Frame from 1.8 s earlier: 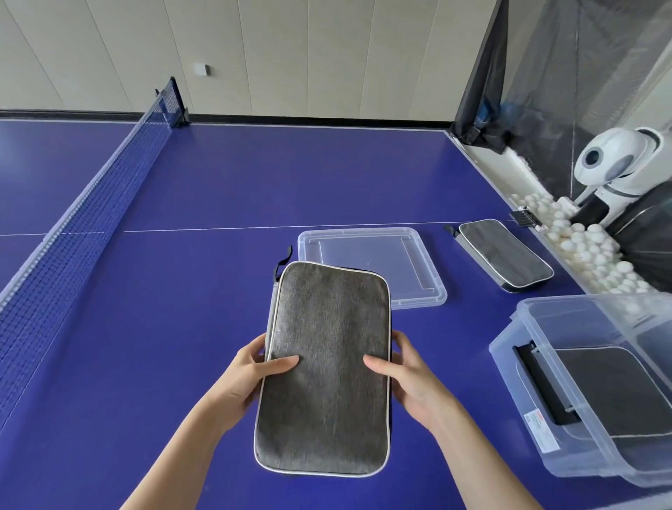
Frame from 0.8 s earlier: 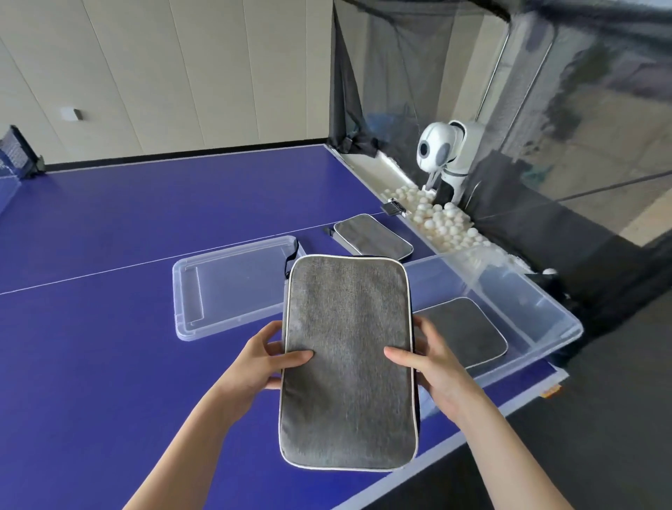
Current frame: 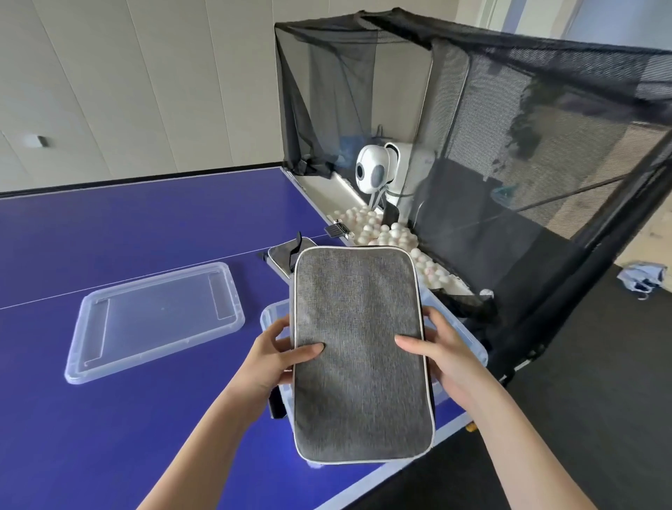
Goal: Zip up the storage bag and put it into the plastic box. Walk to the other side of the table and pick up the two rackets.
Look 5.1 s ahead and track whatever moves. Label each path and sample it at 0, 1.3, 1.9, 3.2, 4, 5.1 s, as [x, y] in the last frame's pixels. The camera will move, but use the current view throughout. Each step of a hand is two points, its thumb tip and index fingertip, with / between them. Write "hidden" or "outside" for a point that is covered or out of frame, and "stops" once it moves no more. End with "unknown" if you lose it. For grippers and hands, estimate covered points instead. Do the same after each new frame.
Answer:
gray zippered storage bag with white piping: [360, 353] [356, 280] [385, 309] [367, 355] [374, 351] hidden
left hand: [321, 352]/[312, 324] [343, 300]/[319, 307] [325, 336]/[314, 337] [334, 386]/[302, 380] [265, 359]/[236, 346] unknown
right hand: [393, 339]/[400, 312] [396, 302]/[397, 288] [420, 306]/[411, 287] [391, 348]/[404, 335] [312, 328]/[306, 298] outside

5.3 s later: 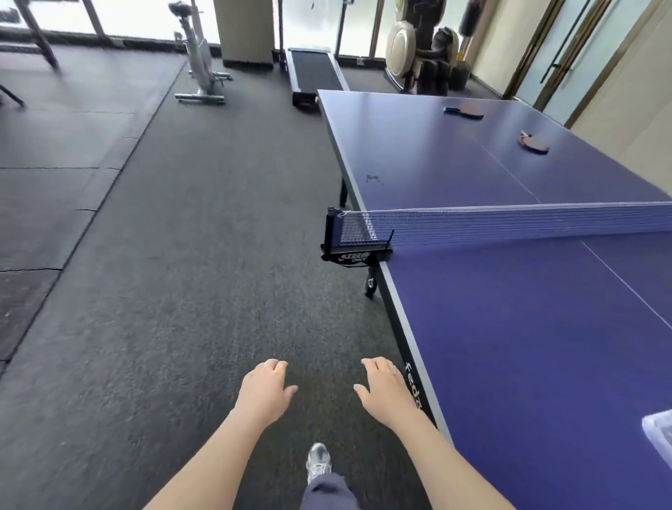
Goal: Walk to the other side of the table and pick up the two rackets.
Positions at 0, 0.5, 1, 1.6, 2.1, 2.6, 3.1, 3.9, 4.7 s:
left hand: [295, 374]/[284, 352] [263, 280]/[251, 267] [220, 204]/[213, 197] [234, 150]/[230, 147] [252, 117]/[248, 116] [252, 89]/[249, 90] [279, 75]/[278, 76] [316, 60]/[317, 62] [370, 67]/[372, 70]
right hand: [353, 373]/[361, 347] [298, 278]/[304, 259] [256, 204]/[266, 193] [265, 154]/[275, 150] [273, 121]/[282, 120] [271, 95]/[279, 95] [293, 79]/[300, 81] [324, 64]/[332, 67] [373, 71]/[381, 76]

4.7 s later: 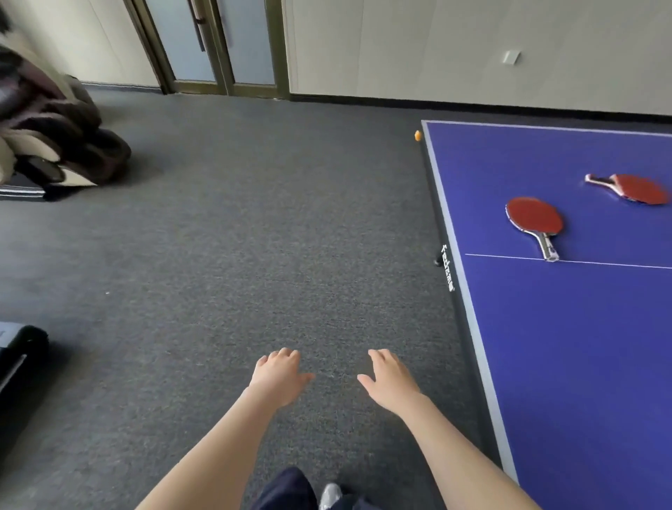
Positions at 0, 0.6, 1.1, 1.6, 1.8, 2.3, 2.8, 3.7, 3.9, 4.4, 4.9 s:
red racket with long black and gray handle: [537, 222] [537, 222] [537, 222] [537, 222] [533, 219] [559, 216] [610, 215] [591, 216] [555, 221] [543, 226] [527, 229]
red racket with short red and black handle: [633, 188] [633, 188] [633, 188] [633, 188] [633, 188] [633, 188] [631, 186] [572, 179] [547, 184] [538, 209] [538, 219]
left hand: [313, 369]/[298, 353] [357, 232]/[353, 225] [425, 196]/[425, 189] [475, 178]/[477, 172] [494, 178]/[497, 174] [550, 170]/[554, 168] [596, 185]/[598, 177] [535, 186]/[534, 180] [513, 191]/[511, 186] [509, 212]/[504, 206] [513, 224]/[507, 217]
right hand: [359, 370]/[370, 345] [383, 248]/[399, 241] [451, 222]/[468, 223] [538, 234]/[564, 237] [541, 242]/[561, 246] [555, 240]/[561, 245] [583, 232]/[588, 237] [547, 224]/[545, 228] [517, 226]/[514, 231] [508, 231]/[501, 227] [505, 233]/[494, 225]

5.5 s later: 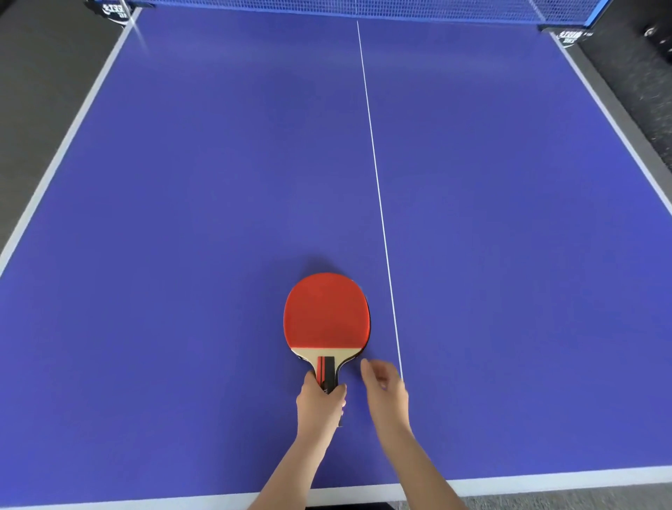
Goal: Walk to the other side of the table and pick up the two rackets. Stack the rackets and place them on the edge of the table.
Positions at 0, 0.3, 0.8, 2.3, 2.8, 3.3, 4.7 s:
red racket with long black and gray handle: [366, 334] [361, 316] [412, 327] outside outside outside outside
red racket with short red and black handle: [327, 322] [318, 325] [363, 321] outside outside outside outside
left hand: [337, 390]/[330, 386] [313, 397]/[313, 389] [333, 385]/[330, 383] outside outside outside outside
right hand: [363, 357]/[363, 361] [347, 327]/[365, 321] [394, 341]/[414, 342] outside outside outside outside

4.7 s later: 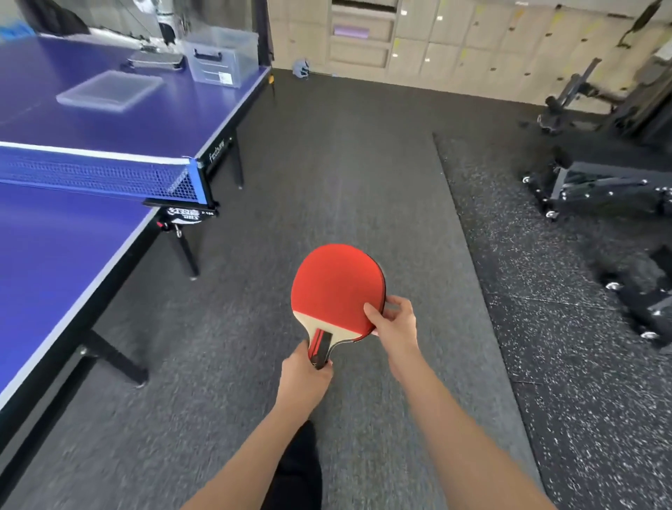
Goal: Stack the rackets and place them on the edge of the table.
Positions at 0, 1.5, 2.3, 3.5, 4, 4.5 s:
red racket with long black and gray handle: [382, 291] [236, 105] [127, 132] [124, 147] [132, 136] hidden
red racket with short red and black handle: [336, 298] [219, 143] [127, 183] [126, 195] [118, 191] [118, 191]
left hand: [326, 362]/[321, 361] [238, 146]/[235, 142] [160, 164]/[158, 165] [156, 173]/[147, 176] [135, 143]/[106, 151] [152, 107]/[126, 106]
right hand: [364, 305]/[383, 298] [231, 114]/[235, 114] [129, 140]/[131, 138] [129, 151]/[132, 153] [140, 130]/[134, 128] [170, 99]/[163, 93]

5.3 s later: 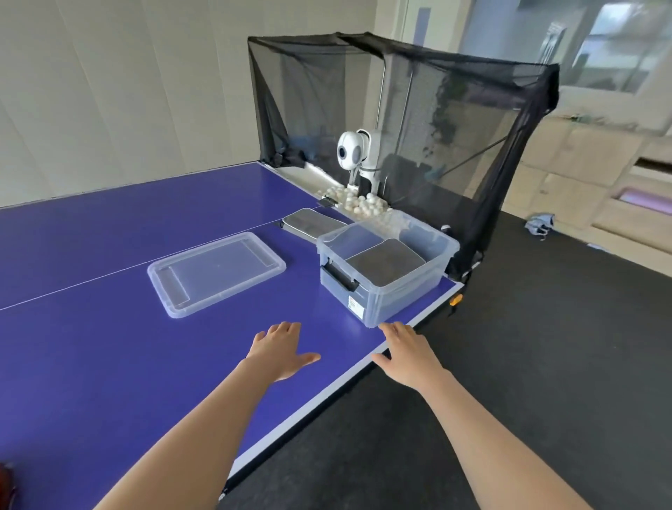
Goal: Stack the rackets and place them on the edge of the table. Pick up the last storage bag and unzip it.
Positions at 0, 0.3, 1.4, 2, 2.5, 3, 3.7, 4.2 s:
gray zippered storage bag with white piping: [314, 224] [314, 224] [314, 224] [314, 224] [314, 224] [317, 230] [316, 192] [306, 200]
left hand: [323, 349]/[301, 318] [377, 313]/[355, 290] [364, 221]/[342, 216] [330, 211]/[310, 213] [309, 227]/[290, 236] [309, 231]/[294, 238] [310, 196]/[296, 196] [298, 204]/[281, 206]
right hand: [373, 348]/[383, 320] [413, 318]/[422, 296] [396, 213]/[394, 202] [361, 205]/[358, 198] [330, 215]/[331, 211] [325, 223]/[328, 219] [327, 184]/[328, 178] [317, 199]/[314, 189]

